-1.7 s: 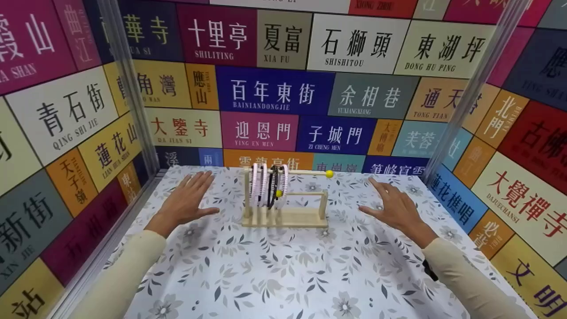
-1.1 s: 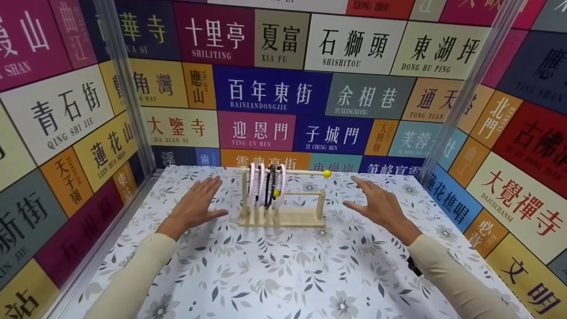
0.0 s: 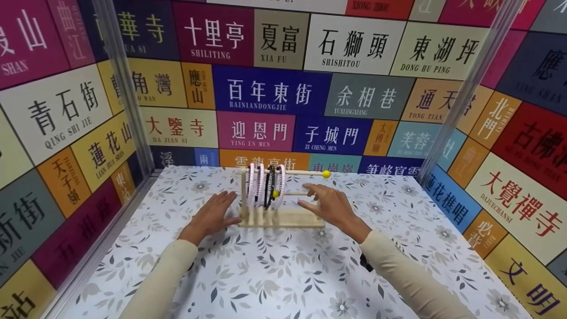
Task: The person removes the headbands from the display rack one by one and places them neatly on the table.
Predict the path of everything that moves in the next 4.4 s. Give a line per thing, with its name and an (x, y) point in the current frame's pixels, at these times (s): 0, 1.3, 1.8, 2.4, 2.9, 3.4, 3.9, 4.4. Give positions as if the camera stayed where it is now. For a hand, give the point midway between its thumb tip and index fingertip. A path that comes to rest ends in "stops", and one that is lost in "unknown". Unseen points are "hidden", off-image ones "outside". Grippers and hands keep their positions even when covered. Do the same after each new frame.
pale pink toothed headband: (281, 184) (281, 184) (281, 184) (281, 183) (281, 181) (288, 175) (297, 169) (310, 163)
left hand: (244, 202) (251, 211) (251, 211) (251, 214) stops
right hand: (306, 191) (284, 200) (284, 200) (290, 199) (296, 195) (301, 192) (309, 186) (323, 179)

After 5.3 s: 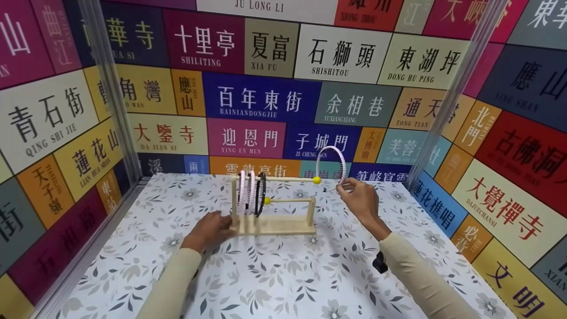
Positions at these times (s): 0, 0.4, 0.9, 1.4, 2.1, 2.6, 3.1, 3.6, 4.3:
pale pink toothed headband: (331, 166) (335, 175) (329, 193) (328, 202) (330, 203) (329, 205) (329, 208) stops
right hand: (344, 181) (348, 189) (344, 205) (344, 209) (349, 205) (349, 206) (349, 210) (352, 213) (351, 207)

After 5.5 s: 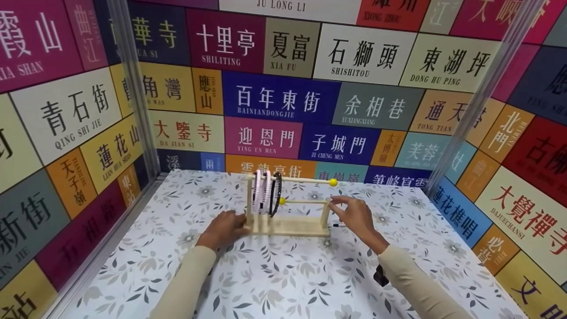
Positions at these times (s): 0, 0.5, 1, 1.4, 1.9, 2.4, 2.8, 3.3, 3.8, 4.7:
black toothed headband: (276, 194) (276, 194) (276, 194) (276, 194) (276, 194) (278, 192) (279, 190) (283, 185) (290, 182) (302, 177)
right hand: (335, 197) (317, 199) (300, 201) (290, 202) (280, 203) (282, 202) (287, 200) (293, 197) (299, 194) (310, 188)

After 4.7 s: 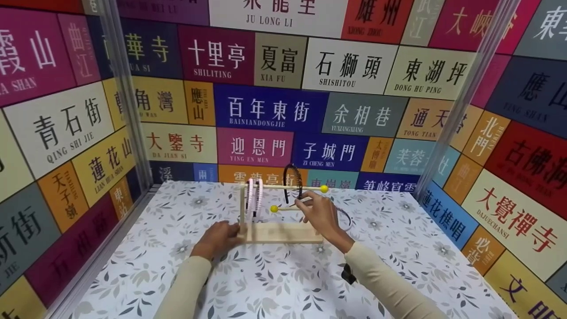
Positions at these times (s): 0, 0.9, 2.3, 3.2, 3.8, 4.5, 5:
black toothed headband: (293, 184) (314, 178) (370, 206) (372, 221) (371, 224) stops
right hand: (301, 195) (325, 188) (382, 211) (384, 222) (388, 226) (389, 225) (386, 221)

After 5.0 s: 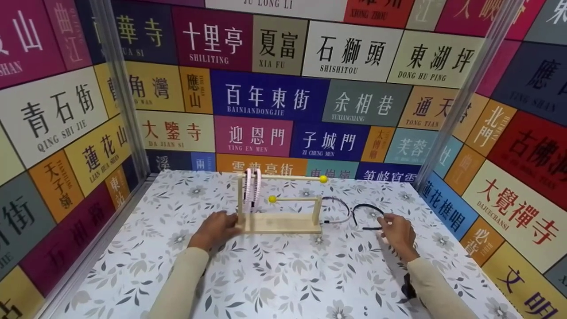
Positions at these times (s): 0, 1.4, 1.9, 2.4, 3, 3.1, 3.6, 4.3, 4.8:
pale pink toothed headband: (256, 189) (256, 189) (256, 189) (256, 189) (256, 189) (256, 189) (257, 188) (258, 187) (277, 186)
right hand: (385, 212) (319, 197) (302, 198) (284, 198) (264, 202) (263, 201) (261, 201) (267, 198) (275, 197)

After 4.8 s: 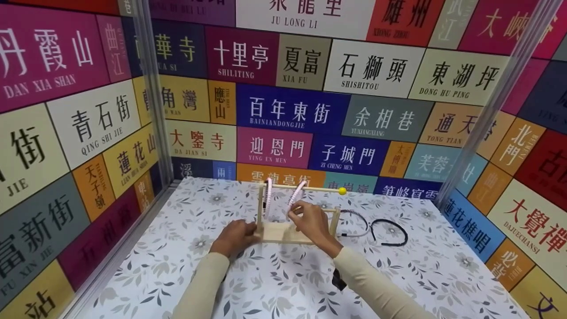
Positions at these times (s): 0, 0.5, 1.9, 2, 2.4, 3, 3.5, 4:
pale pink toothed headband: (297, 197) (301, 198) (300, 192) (301, 192) (310, 190) (327, 187) (346, 184) (360, 191)
right hand: (294, 207) (292, 209) (310, 205) (311, 204) (320, 203) (340, 201) (358, 197) (374, 203)

